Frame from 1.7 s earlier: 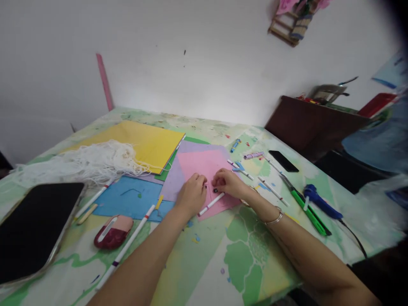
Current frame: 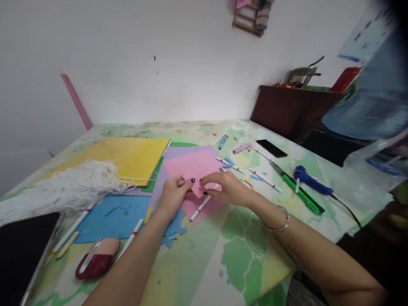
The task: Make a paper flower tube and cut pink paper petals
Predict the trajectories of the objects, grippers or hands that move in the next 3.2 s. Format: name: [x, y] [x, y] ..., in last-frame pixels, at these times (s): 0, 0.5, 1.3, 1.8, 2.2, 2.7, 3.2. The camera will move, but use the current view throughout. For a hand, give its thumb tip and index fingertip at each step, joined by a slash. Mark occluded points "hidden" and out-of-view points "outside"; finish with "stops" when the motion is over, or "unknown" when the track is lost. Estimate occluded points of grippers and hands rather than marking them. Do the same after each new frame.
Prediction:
small pink paper rectangle: [198, 189] [205, 188] [214, 190] [209, 190] [212, 192] [210, 192] [207, 193]
left hand: [199, 180]/[192, 183] [212, 190]/[205, 193] [215, 194]/[209, 196] [212, 190]/[207, 193] [214, 193]/[208, 194] [209, 192]/[203, 192] [208, 192]/[203, 192]
right hand: [206, 192]/[200, 189] [208, 192]/[208, 185] [217, 193]/[218, 193] [216, 193]/[216, 193] [215, 193]/[216, 196] [213, 193]/[215, 196] [209, 196]/[210, 201]

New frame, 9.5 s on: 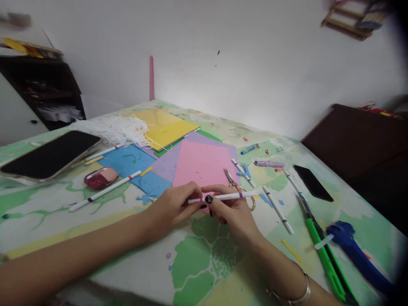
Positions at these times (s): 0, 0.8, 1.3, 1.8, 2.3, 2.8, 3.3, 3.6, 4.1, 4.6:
small pink paper rectangle: hidden hidden hidden [204, 222] [204, 222] [210, 227] [214, 224] [222, 231] [243, 266] outside
white marker with purple bands: [224, 197] [236, 205] [235, 219] [233, 217] [217, 212] [230, 203] [236, 203] [235, 200] [237, 196] [239, 192]
white marker cap: [194, 201] [205, 214] [201, 229] [175, 198] [148, 206] [121, 214] stops
left hand: [199, 202]/[199, 203] [212, 213]/[204, 222] [209, 226]/[201, 236] [181, 200]/[179, 203] [161, 182]/[162, 179] [201, 209]/[211, 199] [203, 220]/[207, 220] [202, 225]/[213, 214] [186, 211]/[196, 207] [245, 279]/[258, 277]
right hand: [208, 195]/[203, 191] [214, 204]/[210, 211] [217, 217]/[209, 220] [215, 199]/[207, 196] [209, 217]/[208, 203] [223, 201]/[219, 198] [220, 199]/[218, 195] [220, 197]/[218, 194] [224, 191]/[221, 189] [226, 184]/[223, 185]

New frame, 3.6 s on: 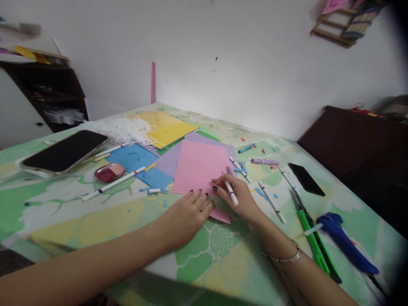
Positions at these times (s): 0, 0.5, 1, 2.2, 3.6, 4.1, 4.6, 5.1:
small pink paper rectangle: [219, 215] [236, 242] [260, 279] [210, 202] [210, 208] stops
left hand: [201, 215]/[211, 205] [187, 199]/[195, 198] [239, 257]/[251, 258] [204, 216]/[203, 212] [206, 246]/[211, 214] [208, 247]/[211, 215] [207, 252]/[211, 217] [207, 283]/[209, 216]
right hand: [217, 189]/[216, 187] [221, 183]/[219, 182] [223, 178]/[221, 179] [217, 197]/[214, 189] [217, 189]/[214, 193] [213, 196]/[224, 200] stops

